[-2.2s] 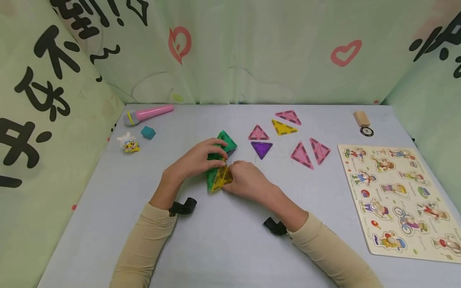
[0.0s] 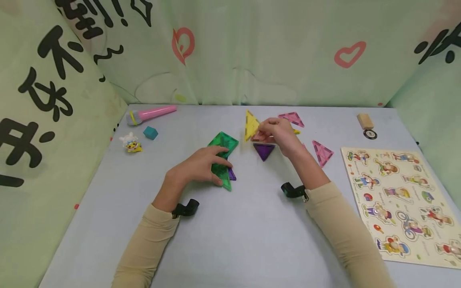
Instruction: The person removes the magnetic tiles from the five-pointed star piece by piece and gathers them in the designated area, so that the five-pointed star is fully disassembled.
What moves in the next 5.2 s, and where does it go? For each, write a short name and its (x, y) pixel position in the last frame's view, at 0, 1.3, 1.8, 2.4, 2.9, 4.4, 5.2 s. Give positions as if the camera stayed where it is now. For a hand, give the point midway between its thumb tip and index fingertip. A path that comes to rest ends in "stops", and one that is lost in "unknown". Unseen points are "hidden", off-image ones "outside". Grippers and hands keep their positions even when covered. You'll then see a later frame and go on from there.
green triangular magnetic tile: (224, 178) (232, 175) (233, 171) (233, 168) (234, 168) (229, 120) (230, 119)
small purple triangular magnetic tile: (232, 174) (237, 170) (237, 167) (238, 164) (238, 163) (233, 167) (234, 166)
left hand: (234, 175) (237, 174) (240, 171) (241, 168) (236, 167) stops
right hand: (264, 129) (253, 163) (247, 177) (248, 173) (251, 170) (244, 121) (242, 143)

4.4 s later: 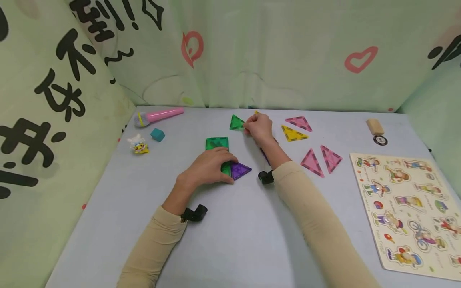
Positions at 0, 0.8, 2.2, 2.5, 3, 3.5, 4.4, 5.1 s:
small purple triangular magnetic tile: (239, 170) (240, 169) (240, 169) (248, 165) (243, 144) stops
right hand: (251, 124) (249, 146) (254, 164) (262, 158) (258, 140) (255, 135) (245, 172) (246, 166)

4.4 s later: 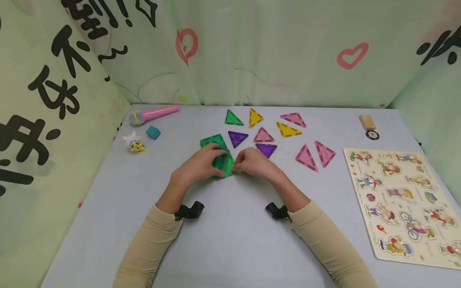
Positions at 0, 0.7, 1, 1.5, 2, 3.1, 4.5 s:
green triangular magnetic tile: (227, 166) (229, 169) (230, 168) (233, 169) (235, 154) (212, 125) (214, 126)
long teal triangular magnetic tile: hidden hidden hidden hidden (230, 177) (224, 186) (231, 171)
small teal triangular magnetic tile: hidden hidden hidden hidden (235, 172) (228, 178) (228, 167)
left hand: (232, 162) (231, 164) (231, 163) (230, 168) (235, 172) (228, 180) (235, 170)
right hand: (240, 168) (241, 162) (242, 161) (243, 161) (247, 148) (226, 122) (243, 168)

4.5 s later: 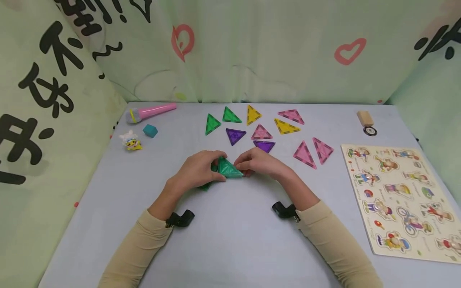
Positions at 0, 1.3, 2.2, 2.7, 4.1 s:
long teal triangular magnetic tile: (228, 170) (228, 165) (228, 163) (195, 143) (178, 139)
small teal triangular magnetic tile: (225, 166) (229, 163) (229, 163) (232, 160) (228, 156)
left hand: (233, 168) (234, 163) (232, 163) (201, 144) (204, 159)
right hand: (241, 166) (242, 164) (242, 163) (247, 160) (243, 156)

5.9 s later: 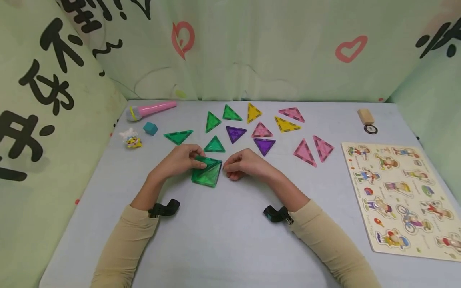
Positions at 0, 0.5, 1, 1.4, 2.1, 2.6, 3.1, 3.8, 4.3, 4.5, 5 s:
long teal triangular magnetic tile: (204, 166) (210, 165) (210, 163) (183, 159) (165, 160) stops
green triangular magnetic tile: (210, 178) (217, 177) (222, 179) (222, 179) (222, 180) (222, 180) (222, 176) (221, 173) (221, 172) (222, 171) (201, 174)
left hand: (212, 162) (218, 161) (217, 159) (191, 154) (172, 157) (184, 152) (221, 174) (221, 174) (221, 174) (221, 174) (199, 175)
right hand: (230, 169) (231, 169) (236, 169) (236, 169) (237, 169) (236, 169) (237, 166) (234, 163) (234, 162) (235, 162) (238, 161)

